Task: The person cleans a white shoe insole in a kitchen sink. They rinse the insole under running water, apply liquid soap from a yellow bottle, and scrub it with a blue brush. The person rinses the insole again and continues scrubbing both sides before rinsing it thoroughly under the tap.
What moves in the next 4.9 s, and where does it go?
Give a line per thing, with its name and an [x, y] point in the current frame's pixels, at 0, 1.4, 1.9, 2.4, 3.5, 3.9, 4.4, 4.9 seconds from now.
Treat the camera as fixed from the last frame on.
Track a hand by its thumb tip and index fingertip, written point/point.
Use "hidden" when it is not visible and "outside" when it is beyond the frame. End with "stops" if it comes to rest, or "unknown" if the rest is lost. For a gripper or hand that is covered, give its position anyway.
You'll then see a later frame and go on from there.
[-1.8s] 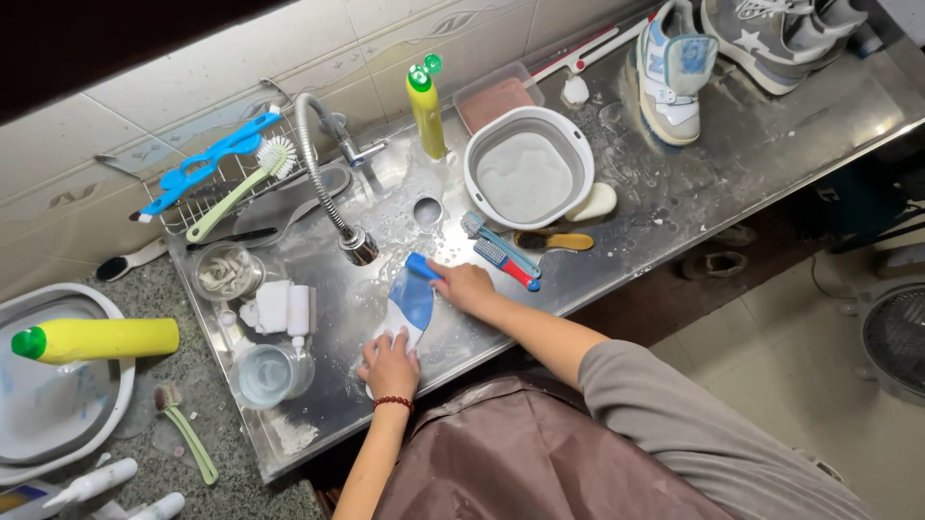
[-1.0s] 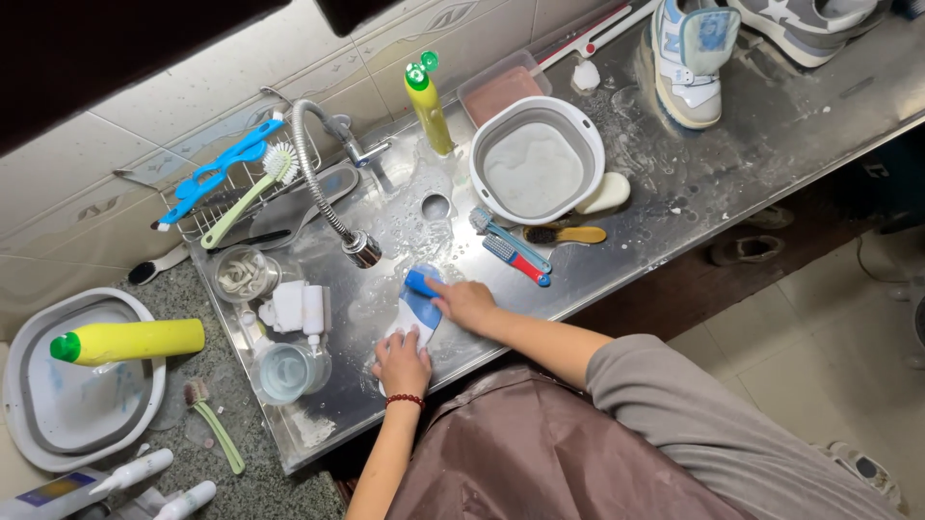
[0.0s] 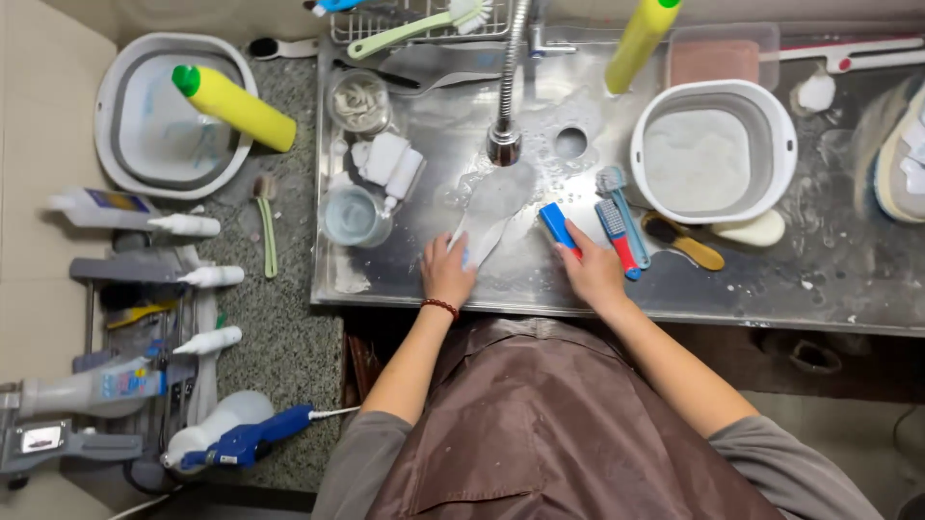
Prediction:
white and grey shoe insole with blue underside: [488, 212] [483, 234] [487, 218] [476, 240] [481, 242] [494, 228] [489, 228] [474, 223]
wide blue scrub brush with red handle: [564, 234] [492, 229] [523, 184] [494, 212] [506, 201] [549, 172] [543, 193] [541, 261]
left hand: [472, 266]/[463, 235] [474, 276]/[486, 257] [470, 276]/[482, 257] [466, 275]/[469, 267] [459, 280]/[463, 284] [463, 282]/[467, 284] [448, 262]/[454, 266] [501, 247]/[470, 213]
right hand: [553, 245]/[563, 221] [510, 227]/[509, 204] [516, 213]/[517, 190] [505, 223]/[505, 199] [504, 221]/[506, 198] [549, 198]/[553, 174] [546, 211]/[550, 185] [543, 276]/[548, 251]

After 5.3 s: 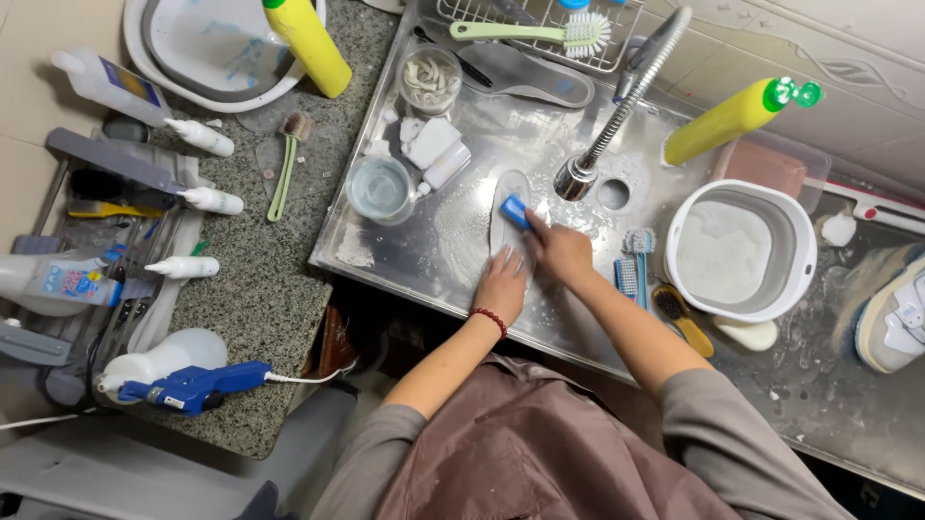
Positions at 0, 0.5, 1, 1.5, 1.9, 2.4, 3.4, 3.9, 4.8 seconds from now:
white and grey shoe insole with blue underside: [509, 227] [507, 229] [506, 223] [538, 231] [556, 217] [552, 227] [576, 263] [570, 251] [567, 226]
wide blue scrub brush with red handle: [522, 218] [517, 185] [575, 129] [624, 193] stops
left hand: [520, 280]/[521, 263] [517, 282]/[523, 261] [516, 286]/[521, 259] [531, 229]/[521, 229] [547, 211]/[548, 202] [547, 197]/[553, 187] [537, 193]/[544, 194] [533, 200]/[537, 188] [515, 213]/[511, 218]
right hand: [528, 234]/[530, 207] [520, 206]/[525, 180] [569, 156]/[577, 131] [648, 102]/[674, 100] [621, 141]/[634, 124] [557, 258]/[549, 249] [620, 300]/[609, 290] [613, 283]/[612, 263] [587, 225]/[581, 209]

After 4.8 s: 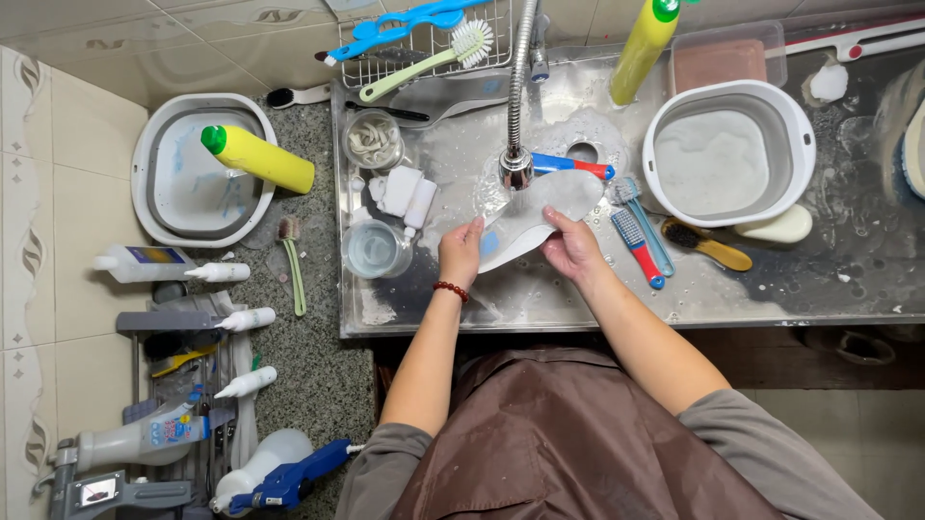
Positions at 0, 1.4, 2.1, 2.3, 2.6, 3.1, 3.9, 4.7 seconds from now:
white and grey shoe insole with blue underside: [535, 217] [498, 226] [525, 227] [526, 235] [540, 240] [525, 247] [508, 241] [511, 248]
slim blue brush with red grip: [637, 248] [637, 248] [637, 248] [637, 248] [637, 248] [628, 239] [532, 230] [524, 222]
left hand: [485, 225]/[486, 231] [492, 250]/[488, 235] [504, 202]/[512, 211] [510, 200]/[518, 191] [519, 192]/[519, 196] [497, 195]/[501, 195] [497, 296]/[501, 279] [499, 293]/[501, 290]
right hand: [548, 208]/[541, 196] [507, 229]/[499, 215] [530, 254]/[523, 239] [541, 264]/[532, 252] [552, 272]/[541, 262] [615, 264]/[630, 229] [527, 239]/[529, 224] [515, 246]/[496, 236]

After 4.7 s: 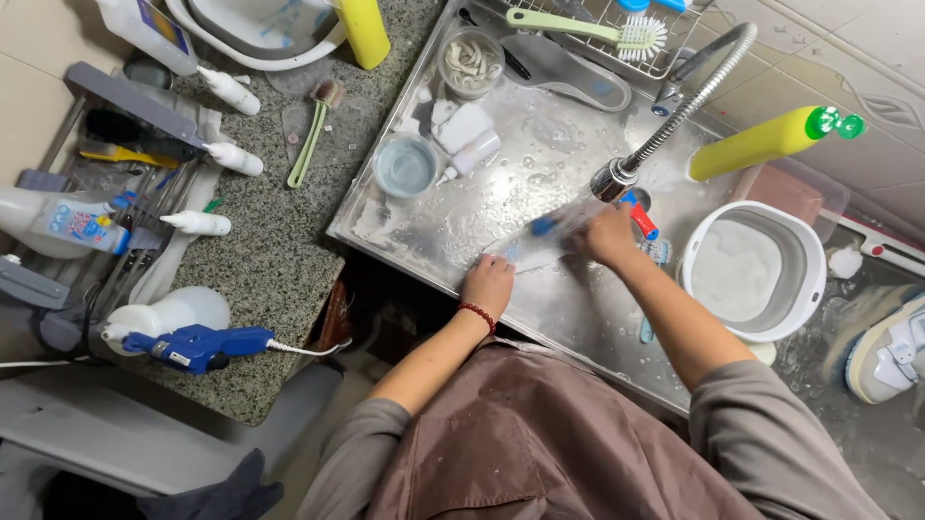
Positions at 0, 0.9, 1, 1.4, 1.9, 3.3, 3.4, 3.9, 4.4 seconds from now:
white and grey shoe insole with blue underside: [541, 243] [539, 248] [559, 230] [562, 241] [565, 268] [576, 260] [577, 263] [568, 259] [546, 234]
slim blue brush with red grip: [561, 225] [540, 231] [506, 249] [537, 245] [513, 252] [531, 246] [531, 242] [528, 246] [550, 225]
left hand: [506, 276]/[508, 274] [505, 270]/[501, 272] [508, 268]/[502, 269] [494, 251]/[490, 245] [492, 234]/[492, 234] [501, 238]/[501, 235] [505, 239]/[506, 238] [505, 214]/[518, 215] [489, 226]/[500, 221]
right hand: [552, 243]/[541, 225] [546, 244]/[543, 233] [532, 250]/[524, 231] [534, 262]/[529, 241] [532, 263]/[531, 243] [527, 263]/[529, 243] [531, 256]/[534, 239] [525, 253]/[526, 232] [531, 244]/[536, 232]

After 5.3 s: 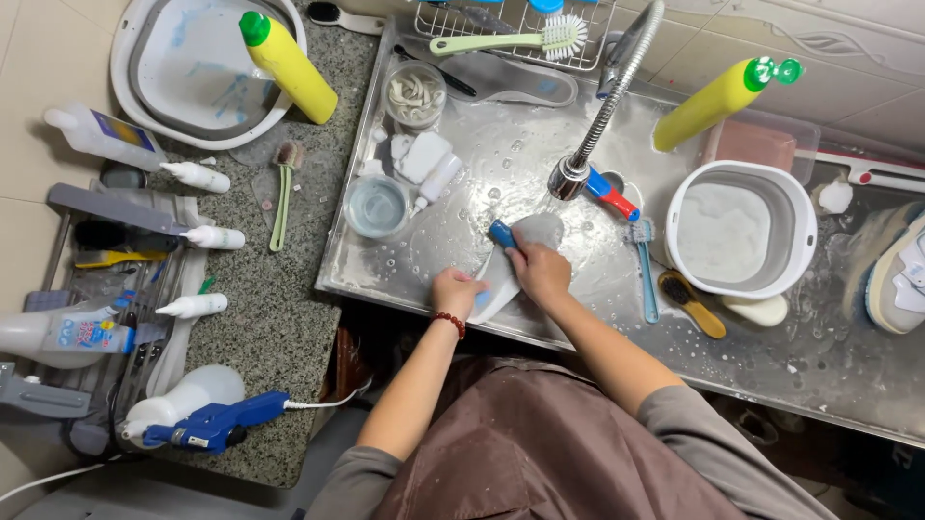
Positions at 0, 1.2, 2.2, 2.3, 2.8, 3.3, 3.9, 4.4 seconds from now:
slim blue brush with red grip: [507, 240] [511, 257] [588, 109] [597, 117] [528, 259] [549, 224] [556, 231] [526, 239]
left hand: [478, 273]/[465, 271] [495, 272]/[486, 276] [496, 264]/[486, 253] [496, 263]/[485, 248] [513, 274]/[502, 241] [511, 284]/[501, 244] stops
right hand: [515, 249]/[519, 232] [526, 254]/[532, 246] [561, 144]/[579, 127] [568, 155]/[585, 140] [542, 262]/[545, 244] [537, 246]/[541, 232] [549, 251]/[557, 231] [526, 254]/[534, 236]

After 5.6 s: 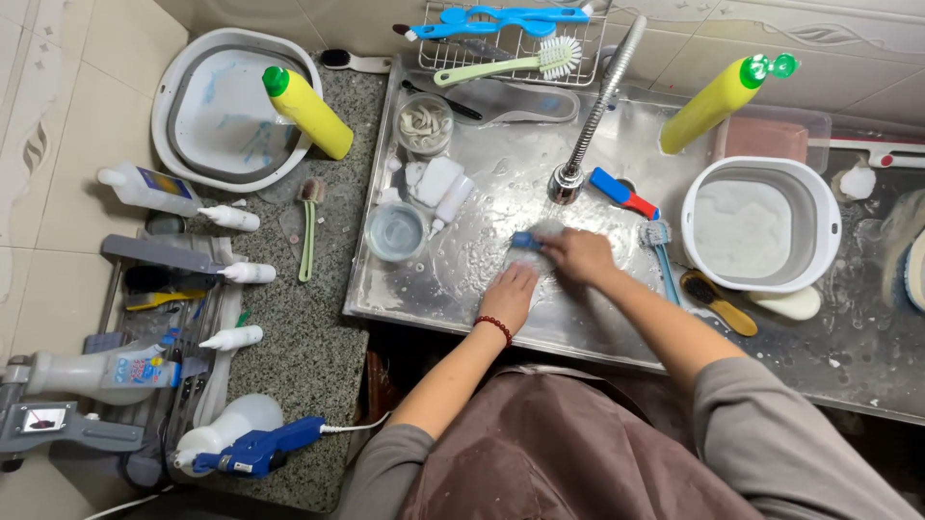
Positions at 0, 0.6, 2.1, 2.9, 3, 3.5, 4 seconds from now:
white and grey shoe insole with blue underside: [523, 263] [516, 270] [525, 280] [529, 267] [539, 268] [551, 255] [554, 254]
slim blue brush with red grip: [533, 243] [534, 250] [580, 265] [613, 260] [631, 267] stops
left hand: [525, 291]/[533, 272] [522, 290]/[534, 271] [559, 247]/[551, 229] [533, 210]/[531, 214] [539, 206]/[541, 210] [548, 200]/[549, 198] [516, 178]/[526, 190]
right hand: [539, 254]/[533, 243] [546, 260]/[533, 247] [579, 279]/[585, 261] [587, 276]/[607, 250] [569, 251]/[590, 228] [560, 201]/[559, 224] [570, 260]/[567, 248]

